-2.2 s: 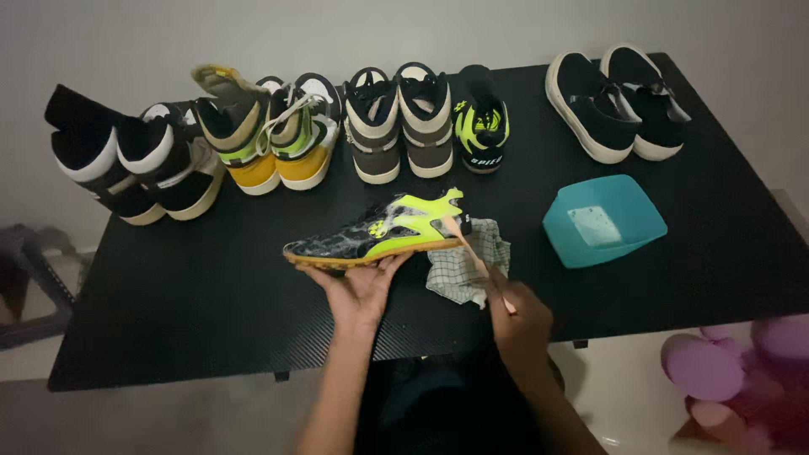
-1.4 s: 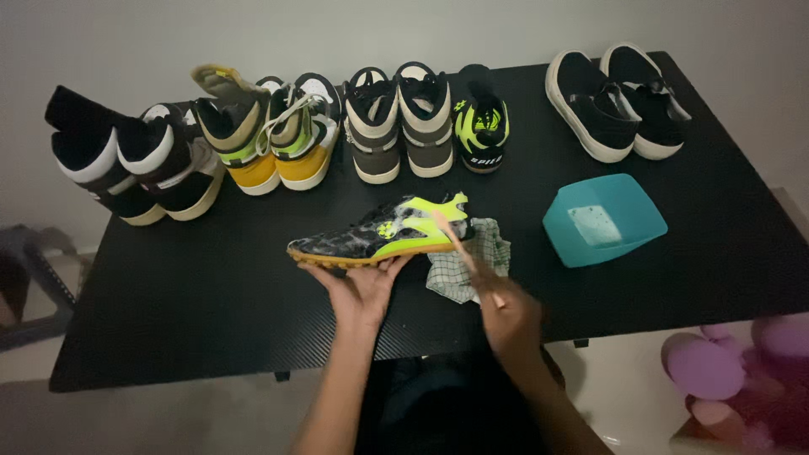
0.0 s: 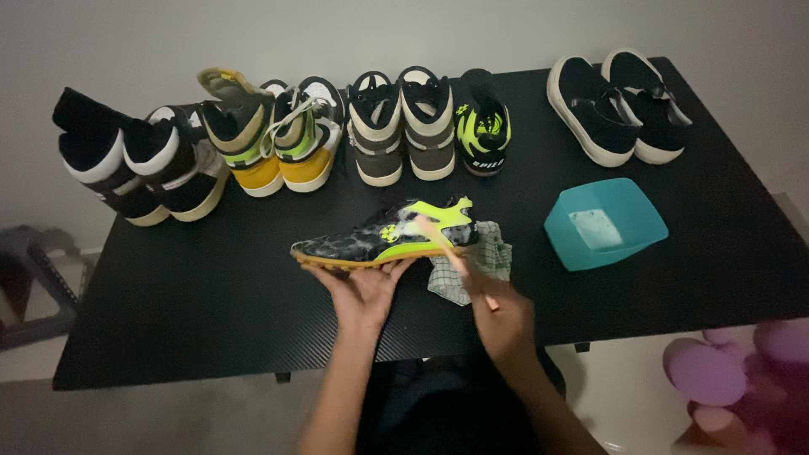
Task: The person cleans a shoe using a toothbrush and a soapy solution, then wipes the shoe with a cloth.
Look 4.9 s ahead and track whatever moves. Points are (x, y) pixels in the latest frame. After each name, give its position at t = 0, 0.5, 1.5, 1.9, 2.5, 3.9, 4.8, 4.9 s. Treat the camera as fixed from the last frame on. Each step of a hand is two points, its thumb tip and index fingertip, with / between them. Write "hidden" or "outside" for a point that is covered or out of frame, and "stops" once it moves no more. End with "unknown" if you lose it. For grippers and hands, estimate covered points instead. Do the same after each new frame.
peach toothbrush: (456, 260) (439, 270) (451, 251) (448, 246) (444, 241) (441, 250) (455, 250) (458, 246)
right hand: (465, 275)/(465, 263) (447, 281)/(444, 271) (477, 241)/(478, 234) (479, 232)/(468, 219) (479, 231)/(462, 230) (467, 240)/(461, 233) (484, 233)/(477, 234) (488, 226)/(478, 236)

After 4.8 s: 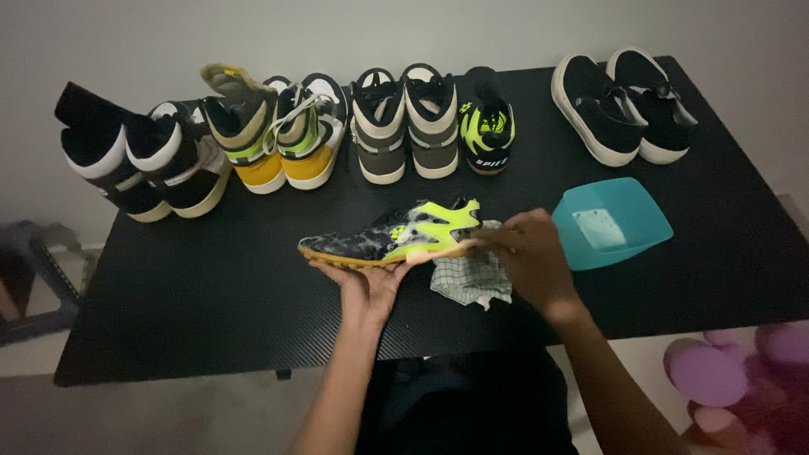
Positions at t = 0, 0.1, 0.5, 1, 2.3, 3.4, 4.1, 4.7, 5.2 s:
peach toothbrush: (459, 249) (462, 246) (471, 242) (493, 238) (452, 233) (442, 253) (431, 279) (470, 281) (472, 283)
right hand: (488, 233)/(481, 233) (492, 225)/(481, 235) (498, 225)/(497, 233) (523, 233)/(525, 239) (489, 222)/(480, 227) (471, 268)/(466, 275) (442, 309)/(441, 281) (484, 306)/(488, 290) (484, 309)/(486, 307)

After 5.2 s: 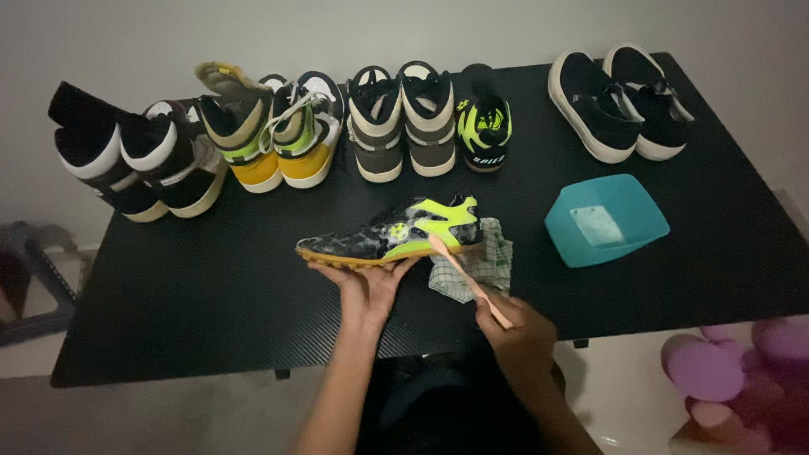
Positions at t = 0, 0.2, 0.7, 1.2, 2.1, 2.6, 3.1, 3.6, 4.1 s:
black and neon yellow futsal shoe: (392, 235) (393, 236) (392, 236) (392, 237) (393, 243) (397, 249) stops
peach toothbrush: (469, 281) (463, 279) (432, 285) (442, 273) (452, 254) (454, 261) (452, 266) (447, 275) (441, 282)
left hand: (310, 263)/(365, 228) (311, 263)/(360, 224) (312, 264)/(367, 225) (311, 263)/(363, 227) (301, 266)/(357, 225) (321, 259)/(363, 234) (355, 247)/(365, 251) (349, 249)/(368, 242) (354, 247)/(366, 249)
right hand: (481, 307)/(484, 305) (477, 305)/(477, 286) (447, 304)/(448, 288) (455, 299)/(455, 299) (473, 268)/(479, 273) (461, 290)/(472, 285) (468, 292)/(466, 271) (464, 304)/(465, 290) (459, 306)/(459, 290)

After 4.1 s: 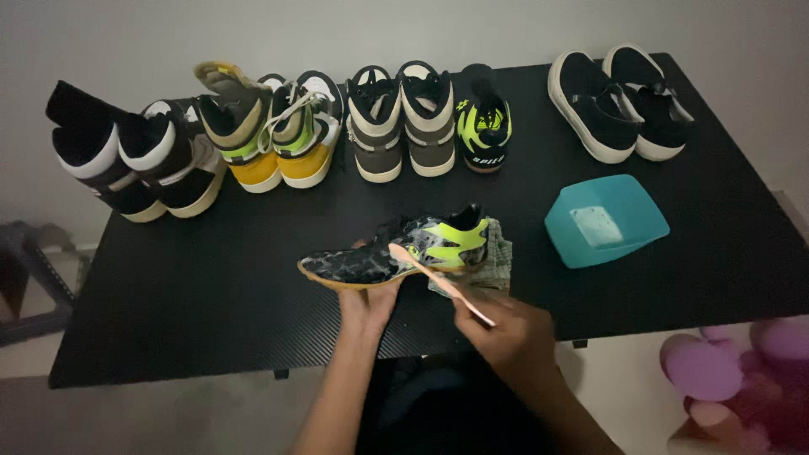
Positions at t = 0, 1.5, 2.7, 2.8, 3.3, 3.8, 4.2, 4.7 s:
black and neon yellow futsal shoe: (397, 252) (395, 243) (388, 244) (389, 245) (390, 249) (382, 246) stops
peach toothbrush: (441, 282) (490, 274) (493, 267) (497, 264) (493, 264) (484, 284) (477, 273) (475, 290)
left hand: (354, 247)/(366, 249) (344, 247)/(372, 235) (318, 260)/(369, 240) (326, 251)/(370, 232) (337, 250)/(372, 235) (348, 252)/(368, 239) (345, 251)/(373, 239) (336, 253)/(369, 238)
right hand: (459, 306)/(459, 290) (495, 305)/(501, 302) (500, 294)/(507, 281) (511, 285)/(513, 271) (506, 289)/(512, 276) (497, 310)/(503, 298) (489, 298)/(498, 315) (490, 314)/(496, 298)

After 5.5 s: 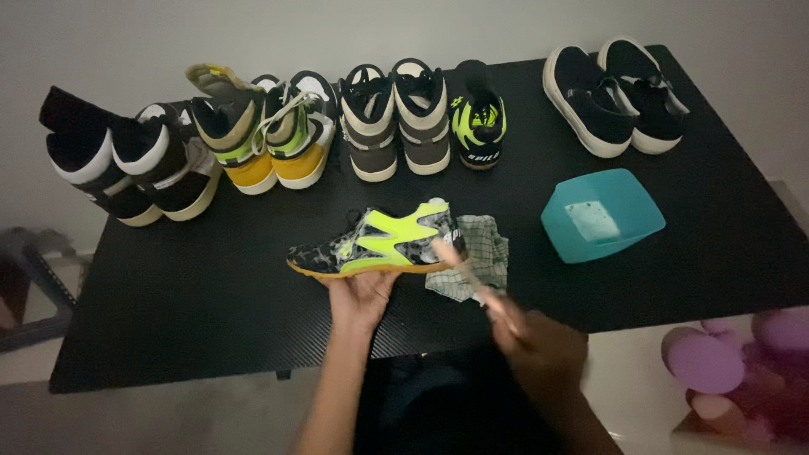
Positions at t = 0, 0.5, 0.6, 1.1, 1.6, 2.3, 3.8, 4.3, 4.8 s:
peach toothbrush: (477, 284) (471, 291) (480, 280) (473, 285) (496, 272) (476, 281) (481, 257) (482, 258) (495, 256)
right hand: (495, 321)/(497, 302) (490, 322)/(491, 303) (495, 309)/(503, 305) (489, 316)/(493, 296) (509, 308)/(511, 288) (488, 314)/(493, 296) (491, 288)/(498, 276) (495, 290)/(501, 266) (507, 290)/(511, 275)

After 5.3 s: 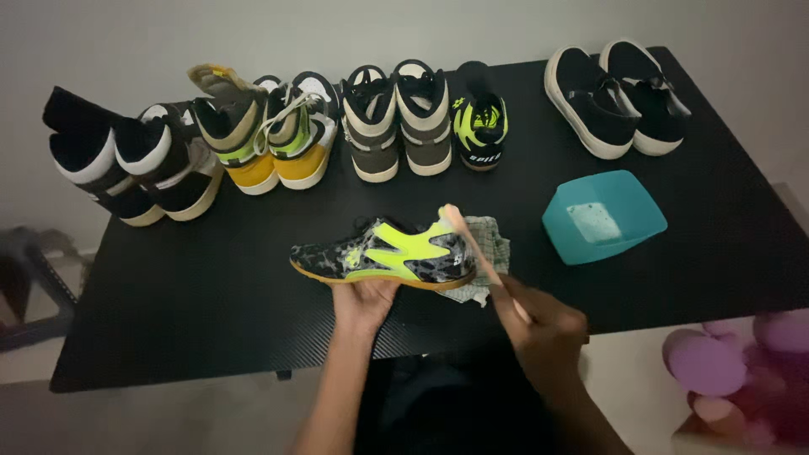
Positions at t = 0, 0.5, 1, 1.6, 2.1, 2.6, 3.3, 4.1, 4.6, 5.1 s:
black and neon yellow futsal shoe: (383, 253) (383, 254) (383, 247) (386, 237) stops
peach toothbrush: (485, 262) (485, 273) (482, 281) (484, 277) (490, 271) (496, 274) (487, 272) (485, 271) (489, 260) (493, 264)
left hand: (346, 249)/(373, 236) (345, 251)/(373, 239) (332, 252)/(370, 233) (310, 264)/(366, 228) stops
right hand: (500, 291)/(503, 276) (500, 303)/(503, 288) (499, 313)/(501, 303) (498, 306)/(507, 291) (507, 303)/(513, 288) (509, 305)/(513, 298) (496, 304)/(499, 292) (494, 308)/(501, 304) (497, 293)/(501, 276) (499, 298)/(503, 282)

